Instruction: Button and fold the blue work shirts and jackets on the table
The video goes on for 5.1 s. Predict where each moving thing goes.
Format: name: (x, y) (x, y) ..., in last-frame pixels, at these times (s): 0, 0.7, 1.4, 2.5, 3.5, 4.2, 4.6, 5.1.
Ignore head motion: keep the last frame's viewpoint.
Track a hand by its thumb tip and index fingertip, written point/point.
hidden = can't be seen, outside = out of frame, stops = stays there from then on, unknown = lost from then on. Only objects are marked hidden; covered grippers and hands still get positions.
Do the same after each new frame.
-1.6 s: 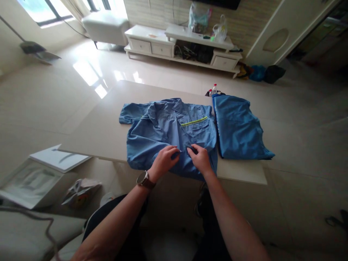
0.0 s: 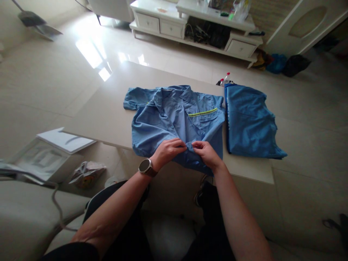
left hand: (184, 150)/(186, 152) (182, 145)/(185, 149) (185, 145)/(185, 148) (181, 142)/(184, 144) (179, 142)/(182, 143) (184, 143)/(186, 143) (184, 143)/(185, 144) (184, 144)/(188, 140)
right hand: (189, 149)/(188, 149) (187, 148)/(190, 149) (188, 147)/(188, 145) (190, 142)/(188, 143) (189, 144)/(186, 140) (193, 143)/(191, 144) (191, 144)/(190, 141) (194, 143)/(191, 141)

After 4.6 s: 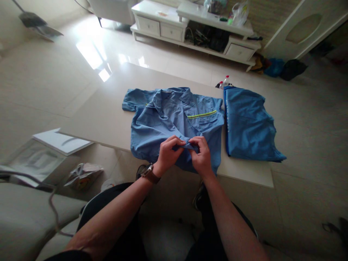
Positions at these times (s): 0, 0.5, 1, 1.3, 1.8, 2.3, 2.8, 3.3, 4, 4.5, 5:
left hand: (183, 146)/(184, 147) (183, 146)/(187, 143) (182, 146)/(185, 145) (182, 147)/(187, 147) (180, 159)/(179, 160) (174, 156)/(174, 154) (177, 153)/(180, 153) (180, 150)/(183, 151) (181, 149)/(184, 148) stops
right hand: (190, 147)/(189, 144) (192, 146)/(190, 144) (192, 146)/(191, 146) (193, 148)/(191, 149) (195, 151)/(194, 150) (190, 156)/(185, 147) (189, 150)/(185, 151) (187, 148)/(184, 145) (183, 149)/(185, 146) (187, 144)/(187, 145) (187, 145)/(185, 145)

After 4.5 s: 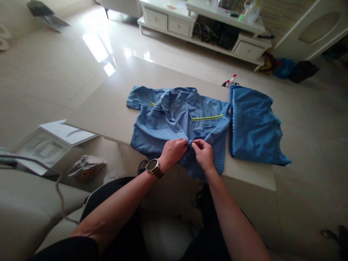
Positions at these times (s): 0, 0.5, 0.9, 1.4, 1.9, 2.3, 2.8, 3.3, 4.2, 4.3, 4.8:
left hand: (186, 145)/(186, 147) (185, 146)/(187, 146) (190, 143)/(188, 146) (190, 142)/(186, 140) (189, 143)/(182, 138) (191, 148)/(185, 139) (178, 161)/(179, 161) (179, 154)/(180, 149) (182, 144)/(185, 144) (185, 145)/(188, 146) (187, 146)/(190, 147)
right hand: (192, 142)/(191, 143) (191, 143)/(189, 143) (189, 145)/(188, 144) (190, 143)/(190, 144) (191, 143)/(191, 146) (193, 142)/(193, 145) (199, 149)/(196, 146) (199, 152)/(193, 145) (195, 146)/(191, 147) (195, 146)/(191, 146) (192, 144)/(192, 140)

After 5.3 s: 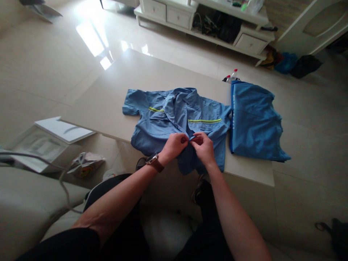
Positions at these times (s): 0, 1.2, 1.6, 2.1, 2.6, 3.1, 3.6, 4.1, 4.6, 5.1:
left hand: (186, 143)/(189, 143) (186, 142)/(190, 143) (185, 142)/(189, 143) (189, 140)/(188, 143) (187, 140)/(187, 138) (188, 140)/(186, 137) (188, 146)/(189, 139) (185, 152)/(188, 146) (179, 153)/(182, 155) (181, 152)/(182, 154)
right hand: (190, 140)/(192, 136) (192, 142)/(189, 134) (191, 141)/(189, 136) (190, 142)/(188, 136) (191, 142)/(187, 137) (191, 139)/(191, 135) (190, 141)/(195, 137) (195, 143)/(195, 140) (190, 147)/(189, 142) (186, 148)/(183, 141)

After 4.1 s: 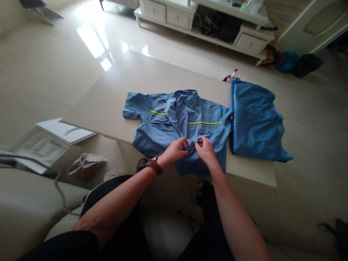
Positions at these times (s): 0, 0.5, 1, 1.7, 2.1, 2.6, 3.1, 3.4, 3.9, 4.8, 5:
left hand: (186, 153)/(189, 147) (180, 154)/(183, 156) (182, 153)/(183, 155) (175, 144)/(173, 138) (178, 141)/(179, 140) (181, 138)/(181, 139) (184, 140)/(186, 142) (185, 139)/(186, 142) (186, 140)/(187, 143) (187, 140)/(188, 139) (187, 143)/(189, 140)
right hand: (197, 143)/(196, 140) (191, 148)/(190, 142) (187, 149)/(184, 141) (189, 147)/(189, 151) (191, 147)/(192, 146) (191, 140)/(192, 143) (188, 141)/(187, 142) (189, 140)/(188, 140) (187, 142)/(188, 141) (190, 139)/(191, 140) (190, 139)/(192, 141)

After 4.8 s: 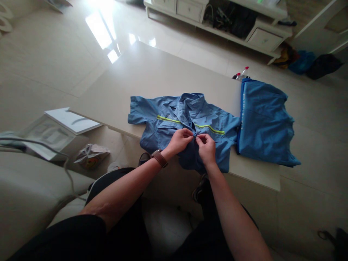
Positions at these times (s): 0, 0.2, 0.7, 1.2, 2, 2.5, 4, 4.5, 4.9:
blue work shirt with yellow stripes: (188, 126) (187, 126) (186, 132) (186, 134) (189, 135) (188, 134) stops
left hand: (193, 137)/(194, 136) (192, 140)/(194, 137) (188, 151)/(191, 153) (179, 137)/(183, 131) (187, 129)/(189, 132) (189, 133)/(191, 135) (193, 136)/(194, 136) (195, 135)/(193, 135) (192, 136)/(189, 133)
right hand: (196, 137)/(197, 138) (196, 137)/(197, 138) (193, 142)/(195, 138) (196, 145)/(191, 135) (197, 138)/(196, 132) (191, 138)/(197, 132) (194, 138)/(195, 136) stops

